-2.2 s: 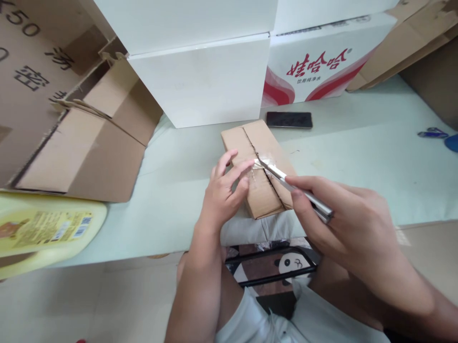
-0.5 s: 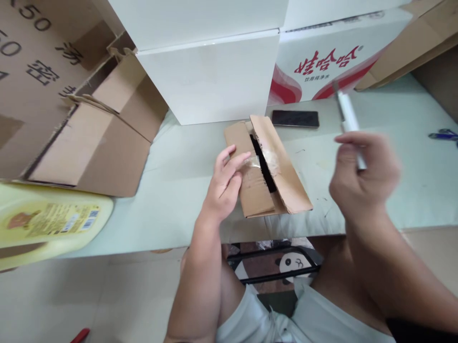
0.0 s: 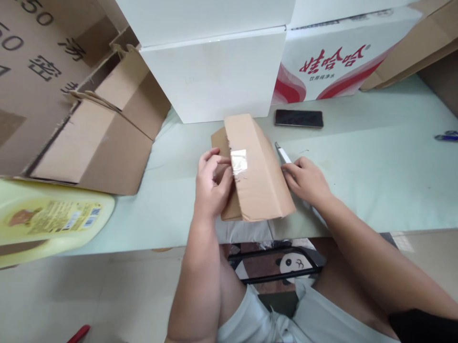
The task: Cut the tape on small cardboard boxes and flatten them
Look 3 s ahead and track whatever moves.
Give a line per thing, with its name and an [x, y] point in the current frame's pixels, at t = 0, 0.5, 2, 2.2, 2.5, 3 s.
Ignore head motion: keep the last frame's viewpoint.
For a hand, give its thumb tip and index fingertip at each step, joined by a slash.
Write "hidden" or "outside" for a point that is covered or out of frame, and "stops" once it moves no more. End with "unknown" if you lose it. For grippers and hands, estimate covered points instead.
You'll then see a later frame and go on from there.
small taped cardboard box: [252, 170] [252, 160] [241, 155] stops
left hand: [233, 167]/[232, 165] [209, 159]/[200, 158] [187, 166]/[204, 156] [177, 176]/[205, 176] [185, 187]/[210, 188] [181, 184]/[210, 188]
right hand: [287, 172]/[280, 170] [288, 178]/[280, 174] [289, 169]/[290, 153] [290, 167]/[290, 152] [291, 165]/[291, 152] [303, 158]/[302, 155]

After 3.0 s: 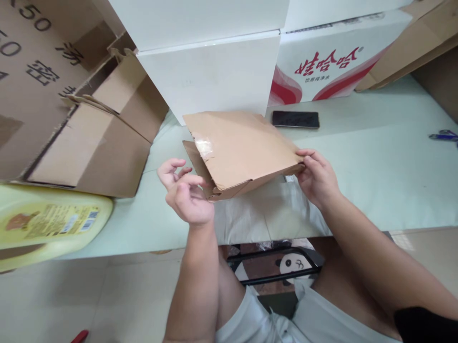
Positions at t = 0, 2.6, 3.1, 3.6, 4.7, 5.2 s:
small taped cardboard box: [240, 154] hidden [260, 205] [255, 200] [397, 82] outside

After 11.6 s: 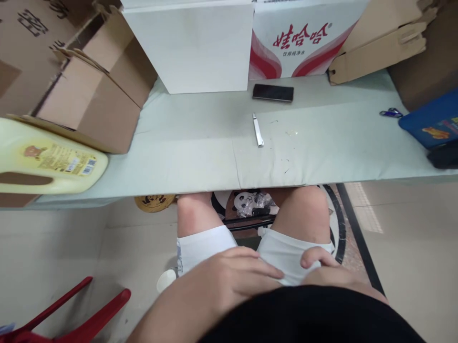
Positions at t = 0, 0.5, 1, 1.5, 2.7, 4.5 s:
small taped cardboard box with striped print: [89, 105] [89, 105] [89, 105] [89, 105] [192, 127] [242, 132]
small open cardboard box with tabbed flaps: [120, 55] [120, 55] [120, 55] [120, 55] [148, 86] [172, 73]
left hand: [273, 323]/[293, 327] [232, 205]/[240, 209] [188, 136]/[195, 141] [158, 136]/[155, 147] [144, 176]/[155, 186] [233, 150]/[225, 147]

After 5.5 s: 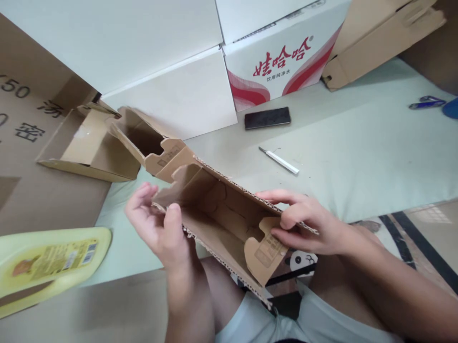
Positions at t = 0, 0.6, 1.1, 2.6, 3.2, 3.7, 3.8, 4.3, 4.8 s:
silver utility knife: [280, 161] [280, 161] [280, 161] [280, 161] [280, 161] [277, 151] [292, 141] [241, 201] [248, 211]
small taped cardboard box with striped print: [222, 221] [233, 224] [235, 223] [263, 180] [243, 187] [244, 184] [245, 184] [242, 182] [238, 183]
left hand: [176, 201]/[159, 191] [188, 204]/[172, 194] [201, 209]/[208, 192] [235, 195]/[239, 196] [224, 217]/[237, 198] [234, 210]/[244, 191] [237, 210]/[247, 191] stops
right hand: [274, 228]/[281, 236] [285, 276]/[243, 224] [265, 239]/[247, 229] [292, 183]/[279, 149] [270, 180]/[262, 161] [289, 161]/[284, 152] [296, 155]/[299, 142] [251, 196]/[246, 186] [251, 194]/[251, 193]

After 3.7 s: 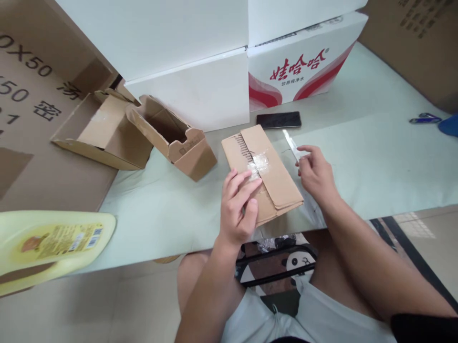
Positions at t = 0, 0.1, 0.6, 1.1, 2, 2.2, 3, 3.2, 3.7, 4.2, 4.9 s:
silver utility knife: [293, 148] [318, 134] [285, 176] [284, 189] [309, 206] [353, 196] [275, 150] stops
small taped cardboard box with striped print: [261, 175] [262, 175] [258, 174] [255, 174] [256, 174] [261, 175] [243, 167] [247, 162] [245, 162] [249, 157] [249, 159]
left hand: [252, 198]/[261, 182] [256, 198]/[264, 182] [257, 200]/[262, 181] [257, 200]/[262, 183] [256, 201]/[253, 176] [254, 200]/[257, 179] [235, 211]/[219, 191] [226, 194]/[219, 188] [217, 185]/[216, 183] unknown
right hand: [301, 160]/[295, 151] [314, 151]/[316, 140] [274, 184]/[269, 174] [274, 182]/[272, 181] [292, 198]/[290, 203] [332, 185]/[327, 178] [281, 173]/[278, 183] [284, 169]/[278, 172] [278, 181]/[280, 157] [278, 172]/[292, 160] [293, 168]/[290, 155]

